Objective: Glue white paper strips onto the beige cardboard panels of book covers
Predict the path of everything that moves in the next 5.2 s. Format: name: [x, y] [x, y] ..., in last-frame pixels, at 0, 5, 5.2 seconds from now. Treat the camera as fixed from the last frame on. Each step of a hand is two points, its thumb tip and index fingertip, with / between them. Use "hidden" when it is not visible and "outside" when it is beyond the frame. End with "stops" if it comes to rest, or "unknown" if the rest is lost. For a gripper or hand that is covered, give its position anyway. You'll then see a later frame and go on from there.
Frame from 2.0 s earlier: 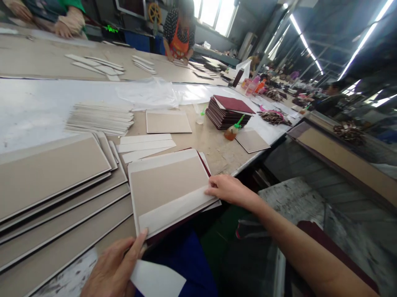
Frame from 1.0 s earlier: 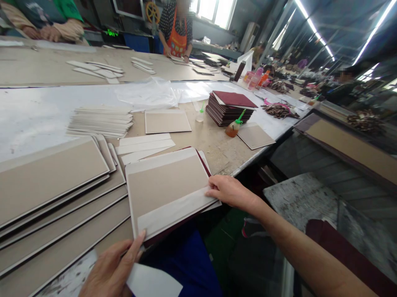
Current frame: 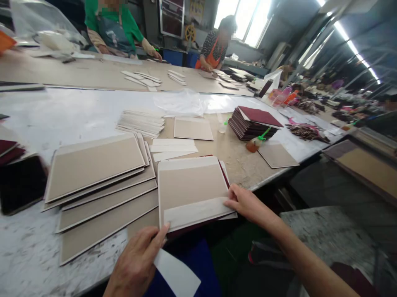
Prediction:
white paper strip: [174, 271] hidden outside
book cover with beige cardboard panel: [96, 165] [78, 219] [81, 212]
right hand: [228, 202]/[232, 200] [114, 227]/[124, 228] [110, 244]/[124, 232]

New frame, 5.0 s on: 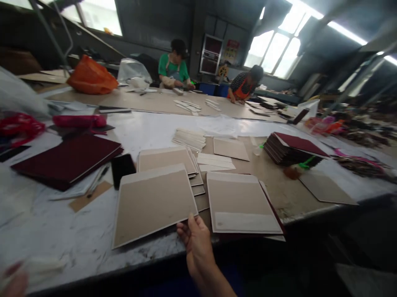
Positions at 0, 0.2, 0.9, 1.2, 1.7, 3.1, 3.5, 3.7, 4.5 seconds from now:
white paper strip: hidden [85, 270] [156, 273] [155, 250] [153, 219] [157, 219] stops
right hand: [190, 213]/[189, 218] [190, 224]/[188, 221] [155, 259]/[154, 271] [168, 244]/[171, 251] [183, 207]/[188, 213] [187, 205]/[191, 208] stops

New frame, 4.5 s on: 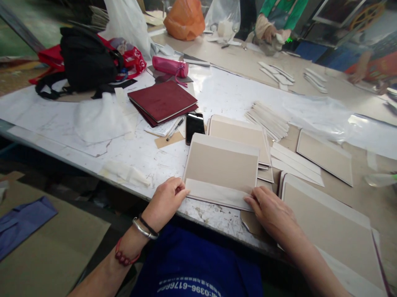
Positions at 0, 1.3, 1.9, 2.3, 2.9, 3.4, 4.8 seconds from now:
left hand: [188, 189]/[183, 195] [186, 190]/[183, 193] [185, 189]/[184, 189] [185, 195]/[196, 190] [186, 196]/[196, 191] [187, 197]/[197, 191] [192, 201]/[196, 191]
right hand: [248, 197]/[253, 203] [247, 198]/[252, 203] [248, 197]/[251, 201] [249, 198]/[252, 200] [248, 200]/[252, 200] [261, 196]/[261, 197] [251, 199]/[250, 197]

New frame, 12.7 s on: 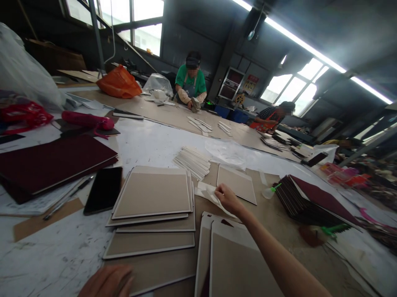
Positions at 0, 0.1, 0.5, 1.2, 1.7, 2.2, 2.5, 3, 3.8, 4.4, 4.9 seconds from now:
white paper strip: [210, 194] [209, 193] [209, 199] [287, 268] outside outside outside outside outside outside outside
book cover with beige cardboard panel: [242, 264] [242, 264] [242, 264] [242, 264] [242, 264] [242, 264] [242, 264] [242, 264] outside [257, 296] outside
right hand: [215, 193]/[216, 195] [216, 191]/[216, 193] [214, 196]/[213, 196] [295, 223]/[299, 232] outside outside outside outside outside outside outside

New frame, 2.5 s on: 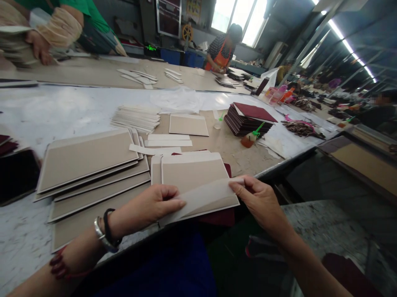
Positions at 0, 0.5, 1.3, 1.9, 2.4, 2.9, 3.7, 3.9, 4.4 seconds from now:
white paper strip: [202, 198] [199, 201] [200, 203] [201, 203] [199, 205] [200, 205] [201, 204] [200, 204] [199, 211]
left hand: [189, 204]/[174, 214] [173, 200]/[165, 210] [173, 204]/[165, 213] [173, 204]/[165, 213] [176, 204]/[166, 214] [177, 204]/[166, 215] [168, 203]/[161, 208] [163, 201]/[158, 201] [157, 200]/[152, 187]
right hand: [230, 184]/[228, 189] [228, 194]/[233, 201] [228, 196]/[235, 203] [228, 196]/[234, 203] [230, 197]/[236, 203] [230, 197]/[236, 204] [234, 189]/[234, 193] [230, 190]/[235, 196] [232, 198]/[239, 210]

